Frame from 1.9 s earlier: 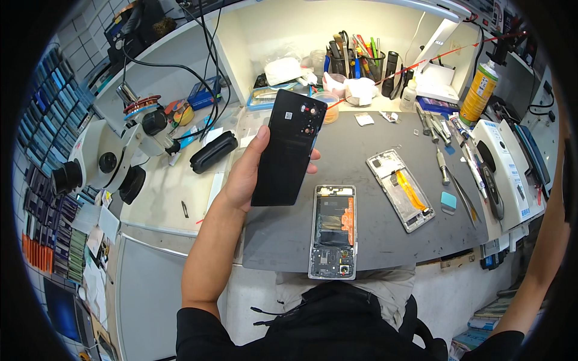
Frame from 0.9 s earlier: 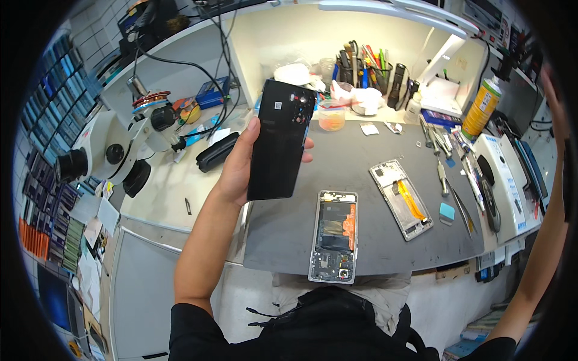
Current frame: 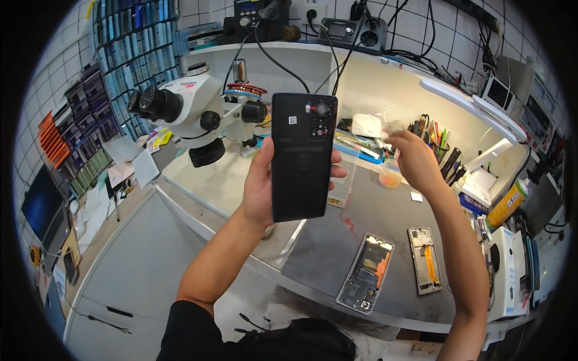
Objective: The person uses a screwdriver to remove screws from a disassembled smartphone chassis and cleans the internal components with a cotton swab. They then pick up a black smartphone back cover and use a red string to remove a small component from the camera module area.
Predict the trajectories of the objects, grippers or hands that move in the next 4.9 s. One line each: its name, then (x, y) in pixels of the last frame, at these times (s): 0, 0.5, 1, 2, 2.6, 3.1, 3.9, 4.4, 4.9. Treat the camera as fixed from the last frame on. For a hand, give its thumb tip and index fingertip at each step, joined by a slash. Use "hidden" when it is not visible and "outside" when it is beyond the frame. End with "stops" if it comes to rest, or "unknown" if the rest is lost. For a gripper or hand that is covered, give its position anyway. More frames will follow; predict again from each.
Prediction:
black smartphone back cover: (303, 157) (313, 152) (319, 153) (323, 155) (330, 159) (330, 161) (333, 168) (347, 184) (370, 190)
long thin red strip: (349, 197) (341, 233) (341, 228) (417, 138) (404, 230) (406, 233) (398, 123) (410, 133) (426, 162)
small camera lens film with red tab: (313, 108) (328, 108) (334, 110) (338, 114) (346, 117) (346, 117) (349, 120) (368, 128) (393, 141)
left hand: (255, 132)/(324, 131) (270, 134)/(335, 131) (282, 135)/(343, 128) (297, 153)/(343, 132) (298, 165)/(352, 144) (285, 158)/(353, 140) (273, 145)/(356, 138) (292, 142)/(378, 152) (321, 148)/(397, 161)
right hand: (398, 151)/(388, 143) (344, 148)/(342, 123) (341, 162)/(349, 119) (383, 119)/(376, 111) (373, 139)/(365, 119) (381, 147)/(370, 126) (412, 133)/(406, 116) (429, 138)/(427, 132) (433, 169)/(436, 148)

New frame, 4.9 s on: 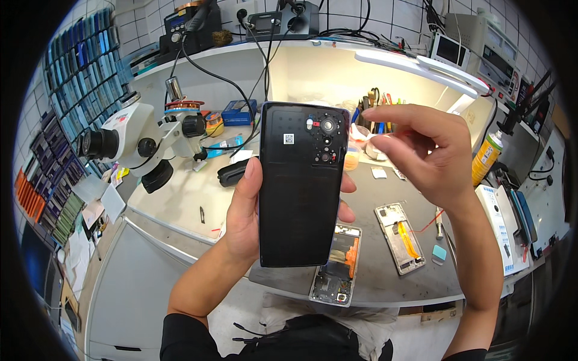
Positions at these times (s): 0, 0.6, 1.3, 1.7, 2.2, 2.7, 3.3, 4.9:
black smartphone back cover: (301, 183) (312, 187) (318, 201) (319, 201) (321, 202) (329, 205) (312, 168) (283, 182)
long thin red strip: (363, 138) (385, 138) (406, 130) (408, 133) (404, 128) (399, 134) (301, 127) (264, 136)
small camera lens film with red tab: (317, 124) (332, 131) (349, 144) (354, 146) (355, 147) (360, 162) hidden hidden
left hand: (237, 151)/(329, 144) (250, 153)/(338, 149) (260, 149)/(354, 161) (262, 148)/(355, 162) (268, 148)/(349, 157) (283, 164)/(354, 171) (309, 143)/(303, 125) (269, 137)/(270, 146)
right hand: (373, 144)/(372, 119) (373, 142)/(369, 126) (376, 132)/(371, 122) (378, 138)/(373, 129) (388, 137)/(384, 132) (384, 150)/(379, 150) (308, 128)/(316, 131) (290, 149)/(286, 139)

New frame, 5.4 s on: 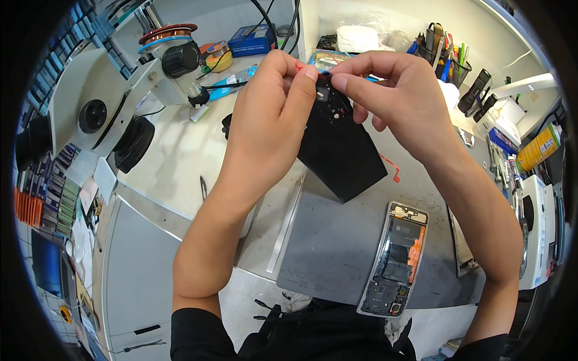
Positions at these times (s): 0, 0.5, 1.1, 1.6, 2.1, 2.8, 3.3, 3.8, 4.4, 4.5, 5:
long thin red strip: (301, 66) (302, 63) (302, 59) (304, 56) (303, 57) (302, 53) (304, 53) stops

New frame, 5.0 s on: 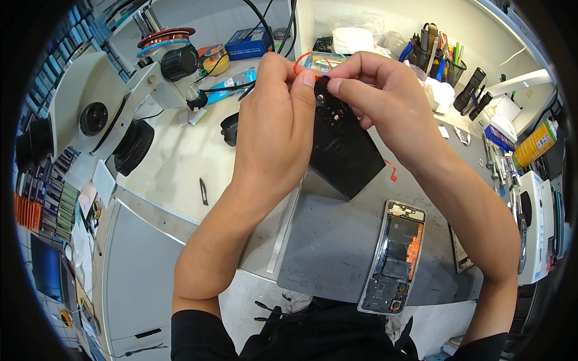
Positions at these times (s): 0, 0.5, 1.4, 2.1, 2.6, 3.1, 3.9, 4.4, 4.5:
long thin red strip: (304, 55) (298, 54) (299, 53) (300, 54) (306, 52) (305, 54) (307, 53) (295, 51) (310, 73)
left hand: (309, 71)/(297, 82) (308, 68)/(296, 80) (308, 69)/(297, 81) (312, 72)/(300, 83) (321, 74)/(303, 83) (322, 77)/(304, 83) (319, 75)/(306, 82) (305, 70)/(297, 80) (295, 65)/(293, 74)
right hand: (327, 82)/(329, 84) (331, 83)/(330, 80) (338, 86)/(342, 78) (344, 88)/(348, 79) (338, 85)/(334, 82) (336, 87)/(335, 85) (338, 84)/(339, 86) (344, 83)/(344, 82) (346, 82)/(345, 81)

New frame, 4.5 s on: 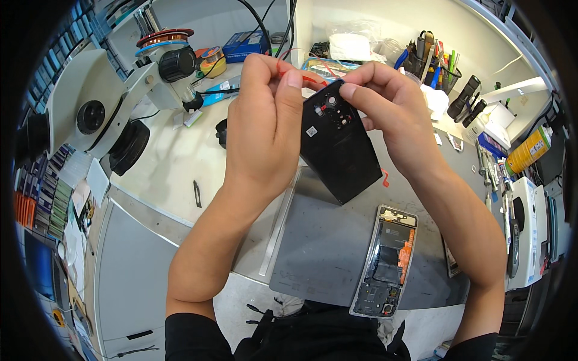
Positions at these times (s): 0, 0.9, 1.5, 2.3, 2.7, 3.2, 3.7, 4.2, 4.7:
black smartphone back cover: (338, 143) (376, 126) (390, 121) (377, 140) (380, 148) (382, 152) (385, 159) (388, 163) (390, 163)
long thin red strip: (307, 79) (304, 89) (312, 93) (331, 103) stops
small camera lens film with red tab: (325, 108) (383, 78) (411, 52) (404, 71) hidden hidden hidden hidden hidden
left hand: (292, 70)/(290, 79) (248, 80)/(250, 50) (337, 54)/(419, 104) (309, 88)/(407, 126) (333, 96)/(404, 124) (343, 104)/(407, 141) (369, 125)/(404, 153) (382, 150)/(402, 154) (386, 148)/(403, 162)
right hand: (342, 88)/(341, 87) (402, 73)/(398, 75) (437, 53)/(426, 52) (427, 84)/(436, 70) (430, 92)/(432, 82) (425, 88)/(434, 87) (423, 88)/(433, 91) (419, 96)/(431, 86) (434, 98)/(441, 97)

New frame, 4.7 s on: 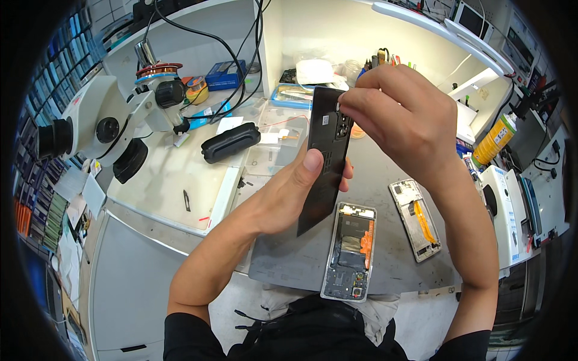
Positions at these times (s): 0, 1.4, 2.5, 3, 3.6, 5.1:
black smartphone back cover: (327, 159) (318, 151) stops
left hand: (308, 143)/(348, 160) (281, 120)/(347, 140) (280, 127)/(346, 138) (295, 137)/(347, 157) (297, 143)/(345, 145) (285, 141)/(349, 144)
right hand: (357, 105)/(360, 103) (357, 113)/(361, 110) (344, 98)/(345, 92) (345, 99)/(347, 96) (346, 101)/(348, 97) (351, 103)/(359, 98)

